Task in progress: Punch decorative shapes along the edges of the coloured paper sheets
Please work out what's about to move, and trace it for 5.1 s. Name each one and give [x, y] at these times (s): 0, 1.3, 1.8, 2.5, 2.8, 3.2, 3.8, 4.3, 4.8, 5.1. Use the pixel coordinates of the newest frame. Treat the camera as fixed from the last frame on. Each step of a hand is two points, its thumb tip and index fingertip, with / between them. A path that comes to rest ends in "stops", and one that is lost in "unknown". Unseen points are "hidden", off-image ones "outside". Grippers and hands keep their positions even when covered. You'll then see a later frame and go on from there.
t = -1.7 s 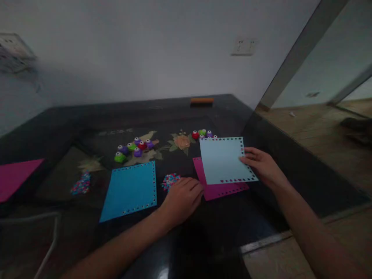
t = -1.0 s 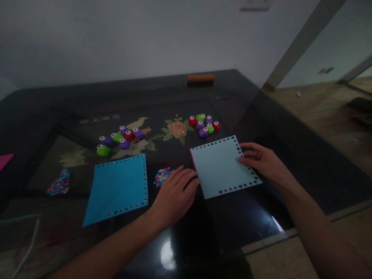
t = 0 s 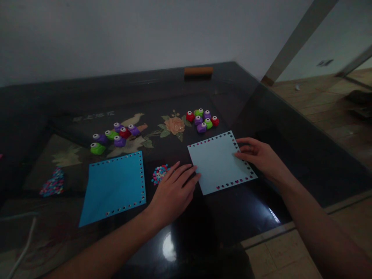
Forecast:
left hand: [192, 185]/[202, 176] [192, 185]/[202, 174] [192, 185]/[202, 174] [192, 185]/[202, 174] [193, 185]/[198, 181] [193, 186]/[199, 181] [193, 186]/[199, 181] [192, 188]/[199, 184] [192, 188]/[201, 182] [195, 190]/[204, 184]

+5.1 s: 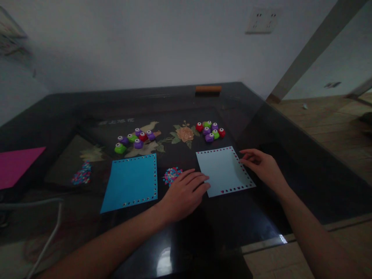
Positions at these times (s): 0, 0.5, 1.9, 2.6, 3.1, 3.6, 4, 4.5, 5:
bright blue paper sheet: [132, 181] [132, 181] [134, 180] [132, 181] [127, 178] [130, 159] [135, 148] stops
left hand: [202, 191]/[210, 187] [141, 165]/[148, 157] [128, 177]/[127, 159] [119, 169]/[119, 156] [111, 160]/[110, 152] [117, 164]/[123, 157] [127, 170]/[125, 183] [130, 173]/[128, 190] [128, 172]/[127, 190]
right hand: [240, 159]/[240, 154] [235, 155]/[233, 152] [153, 170]/[153, 154] [154, 166]/[152, 162] [150, 161]/[155, 161] [154, 147]/[163, 146] [161, 138]/[170, 137] [160, 135]/[169, 133] [153, 153]/[161, 151]

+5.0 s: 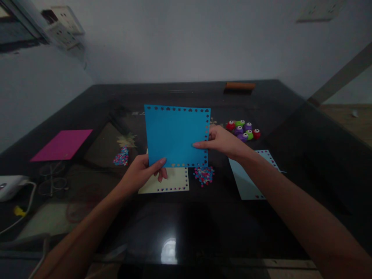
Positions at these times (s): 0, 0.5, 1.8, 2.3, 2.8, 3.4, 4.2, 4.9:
bright blue paper sheet: [177, 137] [183, 137] [220, 145] [224, 143] [227, 140] [235, 133] [232, 135] [229, 138]
green craft punch: [153, 138] [153, 138] [153, 138] [165, 137] [194, 159] [200, 156] stops
left hand: [167, 160]/[165, 177] [171, 164]/[170, 176] [157, 140]/[152, 136] [165, 141]/[162, 135] [201, 166]/[203, 153] [202, 160]/[203, 157] [204, 160]/[202, 155] [202, 157]/[199, 158]
right hand: [193, 146]/[200, 144] [194, 147]/[193, 140] [225, 158]/[223, 150] [228, 155]/[225, 147] [230, 153]/[227, 148] [236, 150]/[233, 145] [232, 153]/[232, 156] [228, 157]/[229, 158]

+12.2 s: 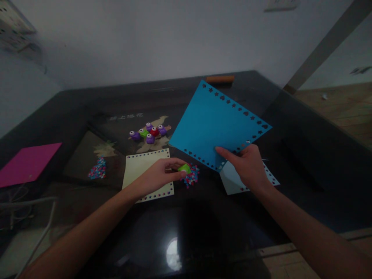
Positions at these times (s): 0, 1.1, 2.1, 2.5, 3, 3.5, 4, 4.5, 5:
bright blue paper sheet: [216, 126] [215, 126] [215, 126] [217, 131] [241, 125] [260, 137] [251, 161] [250, 161] [252, 157]
green craft punch: [184, 169] [178, 174] [179, 169] [179, 165] [179, 164] [187, 163] [211, 126] [212, 129] [215, 127]
left hand: [189, 174]/[190, 169] [172, 182]/[187, 169] [179, 176]/[186, 166] [182, 166]/[188, 161] [186, 172]/[190, 161] [192, 169]/[193, 160] [213, 132]/[213, 128] [212, 132]/[214, 126] [212, 130]/[212, 123]
right hand: [216, 148]/[221, 156] [216, 149]/[230, 158] [222, 141]/[222, 151] [226, 138]/[226, 129] [251, 132]/[251, 124] [273, 137]/[269, 134] [265, 151]/[255, 147] [262, 150]/[253, 147] [264, 149]/[259, 142]

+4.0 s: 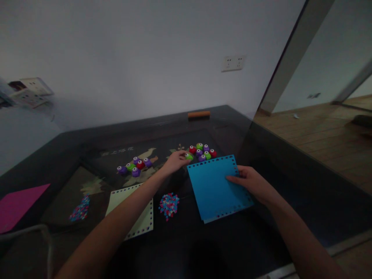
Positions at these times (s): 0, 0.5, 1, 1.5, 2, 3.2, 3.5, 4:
left hand: [191, 162]/[191, 157] [193, 160]/[194, 155] [191, 160]/[190, 154] [196, 182]/[194, 180] [192, 181]/[191, 168] [200, 207]/[200, 188] stops

